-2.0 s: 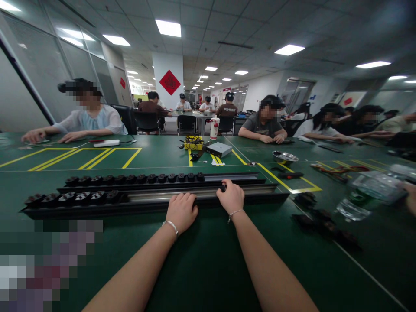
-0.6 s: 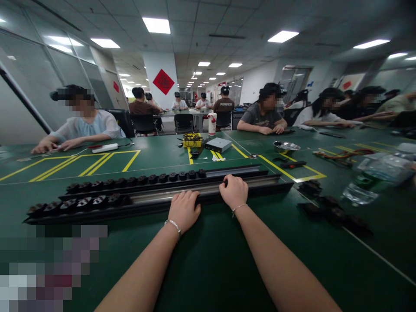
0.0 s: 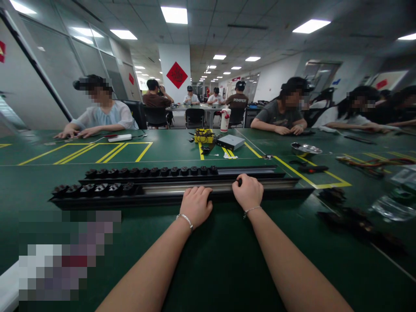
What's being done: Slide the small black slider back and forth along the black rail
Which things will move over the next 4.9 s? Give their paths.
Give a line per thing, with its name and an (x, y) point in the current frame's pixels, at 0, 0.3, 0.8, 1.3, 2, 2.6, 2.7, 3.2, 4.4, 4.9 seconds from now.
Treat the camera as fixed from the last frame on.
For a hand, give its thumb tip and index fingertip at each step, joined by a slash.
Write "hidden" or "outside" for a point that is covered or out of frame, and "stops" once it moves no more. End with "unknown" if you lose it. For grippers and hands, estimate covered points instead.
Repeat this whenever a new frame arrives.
small black slider: (239, 181) (240, 181) (240, 180) (240, 181) (241, 182) (242, 184) (243, 183) (244, 185) stops
left hand: (210, 201)/(212, 192) (210, 201)/(212, 192) (211, 201)/(212, 191) (211, 200)/(213, 191) (229, 200)/(230, 197) (227, 203)/(232, 192) (226, 203)/(232, 192) (226, 203)/(232, 192) (226, 205)/(236, 190) (226, 205)/(235, 191)

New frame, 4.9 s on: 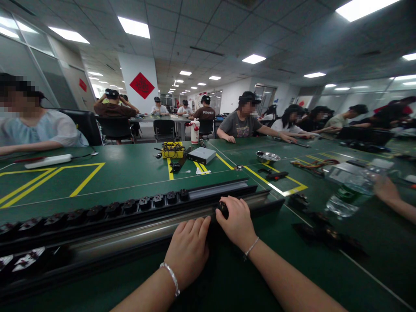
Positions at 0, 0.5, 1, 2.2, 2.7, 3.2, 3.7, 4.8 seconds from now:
small black slider: (223, 209) (225, 209) (225, 208) (226, 204) (228, 202) stops
right hand: (219, 210)/(219, 202) (220, 209)/(221, 201) (221, 208)/(221, 200) (221, 205)/(222, 199) (224, 203)/(224, 197) stops

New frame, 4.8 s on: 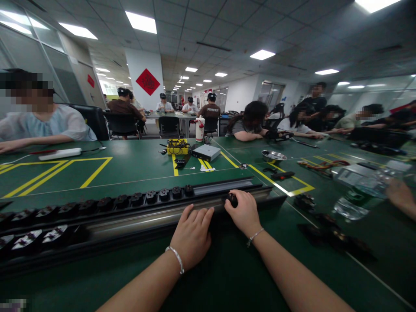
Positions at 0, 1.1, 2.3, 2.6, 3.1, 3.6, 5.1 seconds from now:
right hand: (228, 200)/(229, 196) (230, 200)/(230, 196) (230, 199)/(232, 195) (230, 198)/(232, 195) (231, 198)/(233, 195) (233, 198)/(234, 194) (237, 197)/(236, 192)

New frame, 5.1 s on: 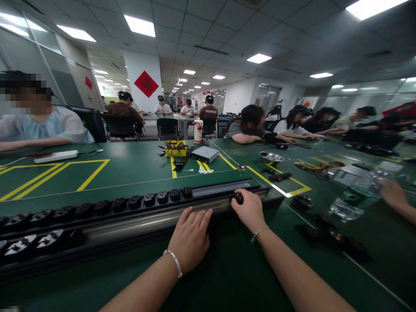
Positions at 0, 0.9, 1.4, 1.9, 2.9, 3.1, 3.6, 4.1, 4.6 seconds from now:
small black slider: (239, 198) (240, 197) (240, 197) (240, 197) (242, 196) (242, 196) (242, 196) (244, 195) (248, 196)
right hand: (235, 199)/(234, 194) (236, 198)/(236, 192) (237, 198)/(235, 192) (238, 198)/(236, 192) (239, 198)/(237, 189) (239, 198)/(238, 189) (241, 198)/(238, 189) (242, 198)/(239, 188) (244, 197)/(244, 191)

